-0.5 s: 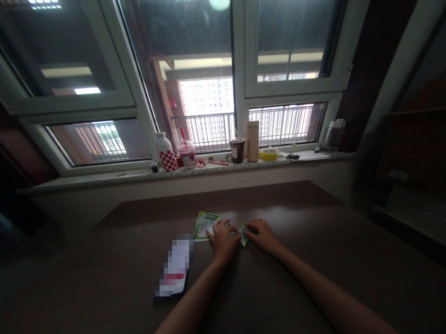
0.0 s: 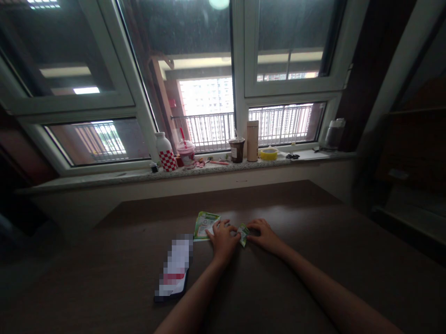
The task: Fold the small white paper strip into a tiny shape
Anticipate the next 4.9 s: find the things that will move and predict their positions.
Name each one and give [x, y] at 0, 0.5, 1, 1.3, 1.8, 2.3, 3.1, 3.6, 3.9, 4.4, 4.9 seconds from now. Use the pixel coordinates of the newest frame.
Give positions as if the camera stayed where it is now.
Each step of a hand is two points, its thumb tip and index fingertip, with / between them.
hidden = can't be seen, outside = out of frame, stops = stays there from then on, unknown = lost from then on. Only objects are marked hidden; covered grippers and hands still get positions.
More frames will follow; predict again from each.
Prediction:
left hand: [239, 234]/[239, 233] [239, 234]/[239, 234] [244, 236]/[239, 228] [244, 238]/[239, 229] [243, 238]/[240, 229] [245, 240]/[240, 230] [245, 240]/[240, 230] [246, 240]/[240, 232] [240, 230]/[240, 229] stops
right hand: [246, 238]/[244, 229] [245, 238]/[244, 230] [248, 233]/[246, 228] [248, 234]/[246, 227] [249, 230]/[246, 227] [247, 229]/[248, 228] [247, 230]/[248, 227] [247, 227]/[248, 228] [247, 232]/[247, 232] [245, 236]/[245, 236] [245, 237]/[246, 237]

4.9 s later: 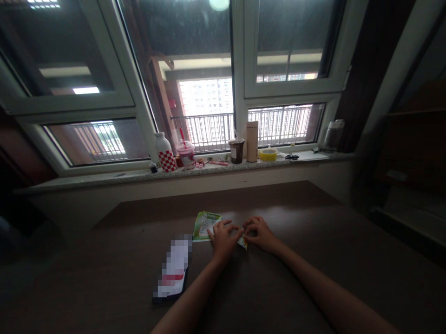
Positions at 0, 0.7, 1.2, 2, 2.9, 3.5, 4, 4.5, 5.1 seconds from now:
right hand: [244, 238]/[245, 237] [243, 234]/[243, 234] [243, 235]/[243, 236] [243, 237]/[243, 235] [250, 228]/[249, 229] [249, 229]/[248, 229] [247, 231]/[246, 230] [247, 232]/[246, 231] [243, 235]/[245, 230]

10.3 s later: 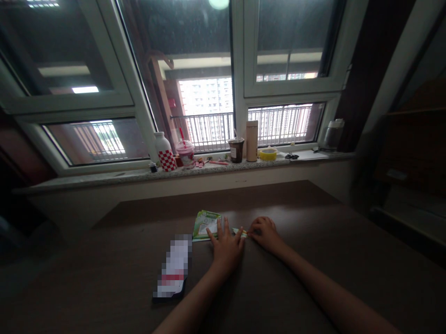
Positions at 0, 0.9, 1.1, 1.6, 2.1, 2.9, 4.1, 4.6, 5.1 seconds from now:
left hand: [245, 238]/[243, 227] [246, 239]/[245, 228] [245, 240]/[242, 227] [241, 238]/[241, 228] [236, 237]/[236, 227] [237, 236]/[231, 219] [247, 239]/[244, 227] stops

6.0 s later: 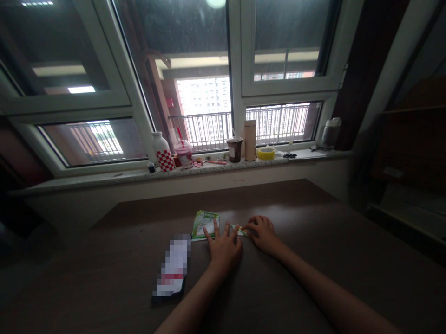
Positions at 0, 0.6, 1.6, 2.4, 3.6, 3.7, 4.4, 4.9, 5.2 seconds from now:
left hand: [240, 238]/[239, 225] [243, 240]/[240, 227] [237, 238]/[230, 225] [243, 238]/[241, 226] [246, 240]/[240, 226] [245, 240]/[240, 227] [241, 240]/[232, 228] [242, 238]/[227, 225] [243, 235]/[236, 224]

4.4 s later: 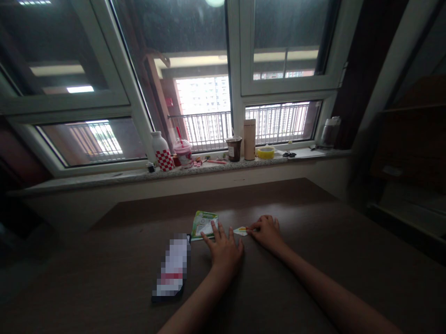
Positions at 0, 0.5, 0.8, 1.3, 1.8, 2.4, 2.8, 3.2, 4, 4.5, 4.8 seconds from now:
left hand: [241, 239]/[232, 227] [242, 238]/[227, 224] [242, 234]/[236, 223] [235, 233]/[237, 234] [234, 231]/[235, 224] [243, 237]/[245, 229] [242, 235]/[243, 227] [244, 235]/[244, 227] [242, 232]/[240, 223] [241, 231]/[238, 221] [244, 231]/[236, 219]

